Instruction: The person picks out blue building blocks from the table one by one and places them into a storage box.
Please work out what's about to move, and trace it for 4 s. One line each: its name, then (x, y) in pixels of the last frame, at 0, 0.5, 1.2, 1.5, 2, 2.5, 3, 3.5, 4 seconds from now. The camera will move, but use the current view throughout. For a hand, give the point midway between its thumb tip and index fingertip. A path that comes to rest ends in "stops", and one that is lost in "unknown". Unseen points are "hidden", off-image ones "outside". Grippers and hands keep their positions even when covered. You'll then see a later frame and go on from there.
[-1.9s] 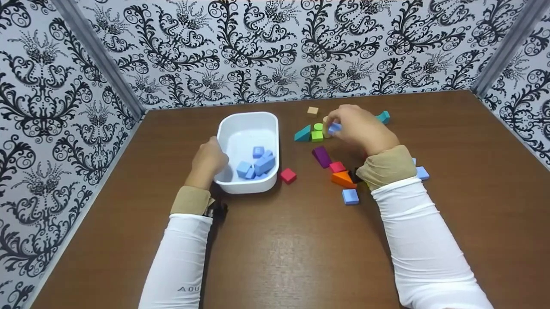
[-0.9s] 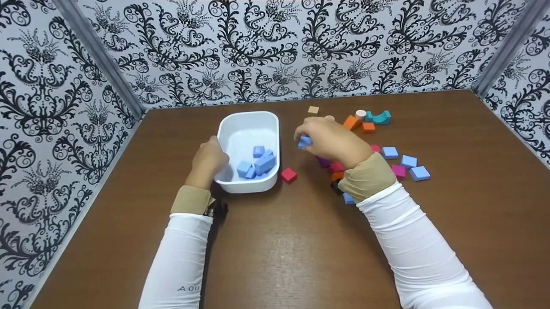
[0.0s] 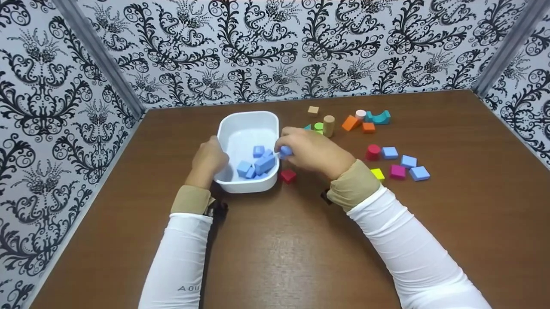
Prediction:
light blue block: (286, 151) (274, 155) (268, 161) (268, 161) (270, 166) stops
right hand: (280, 157) (268, 160) (263, 167) (263, 167) (264, 166) (265, 164) (293, 144) (342, 131) (344, 176)

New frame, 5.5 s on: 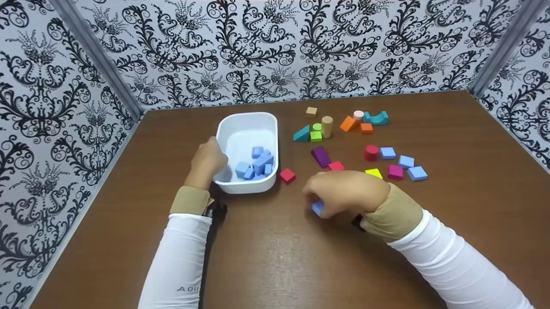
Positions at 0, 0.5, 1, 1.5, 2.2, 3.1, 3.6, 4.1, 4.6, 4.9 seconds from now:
light blue block: (318, 208) (297, 169) (277, 160) (267, 157) (261, 160) (257, 164) (258, 164) (258, 170) (258, 176) (258, 176)
right hand: (318, 211) (297, 174) (277, 164) (263, 164) (256, 165) (253, 171) (252, 171) (253, 173) (272, 144) (319, 122)

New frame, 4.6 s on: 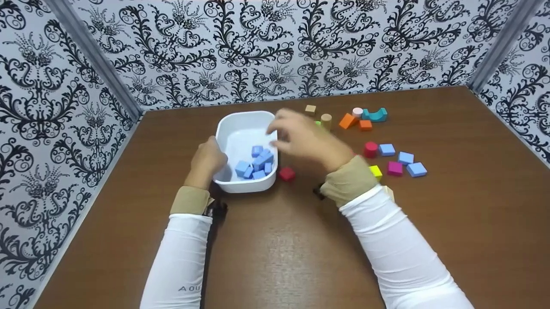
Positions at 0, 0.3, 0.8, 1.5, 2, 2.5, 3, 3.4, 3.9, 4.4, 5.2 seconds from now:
light blue block: (387, 149) (387, 149) (387, 149) (387, 149) (385, 149) (385, 147) (386, 138) (377, 130) (353, 130) (324, 135) (289, 142)
right hand: (272, 143) (318, 119) (377, 120) (397, 130) (383, 152) (383, 152) (384, 142) (374, 136) (352, 132) (324, 141) (287, 148)

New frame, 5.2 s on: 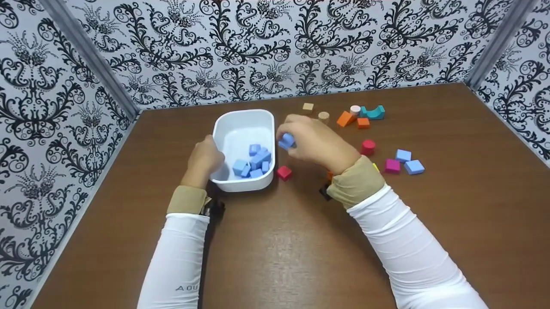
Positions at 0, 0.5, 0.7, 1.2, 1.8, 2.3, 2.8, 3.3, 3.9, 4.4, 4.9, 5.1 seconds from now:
light blue block: (286, 141) (259, 153) (254, 159) (252, 163) (253, 163) (253, 163) (241, 174) stops
right hand: (284, 146) (255, 159) (250, 164) (249, 169) (249, 169) (249, 169) (249, 171) (252, 166) (299, 139) (335, 128) (353, 133) (364, 130)

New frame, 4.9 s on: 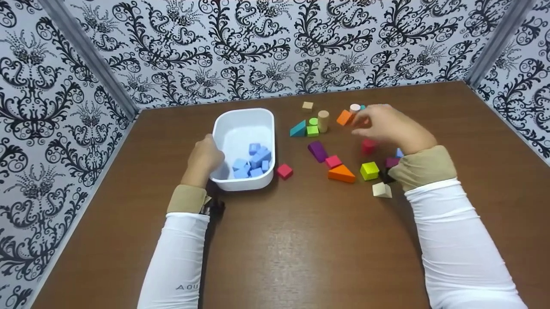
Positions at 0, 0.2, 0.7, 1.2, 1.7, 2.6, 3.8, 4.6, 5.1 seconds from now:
light blue block: (400, 153) (400, 153) (400, 153) (400, 153) (394, 150) (387, 136) (293, 144) (249, 161) (251, 161)
right hand: (353, 132) (364, 128) (394, 141) (404, 159) (393, 156) (382, 141) (291, 149) (248, 168) (251, 168)

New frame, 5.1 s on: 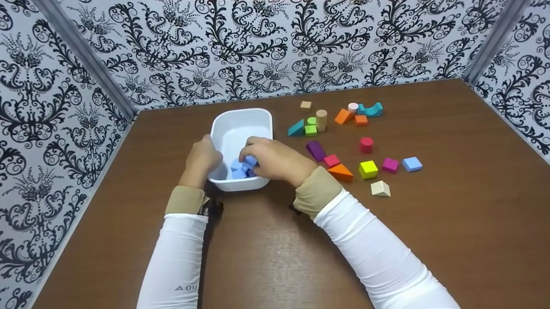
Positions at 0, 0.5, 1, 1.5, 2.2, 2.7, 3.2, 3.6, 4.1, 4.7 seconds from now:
right hand: (249, 168) (251, 169) (250, 169) (250, 169) (252, 166) (279, 134) (332, 119) (380, 122) (409, 162) (409, 162)

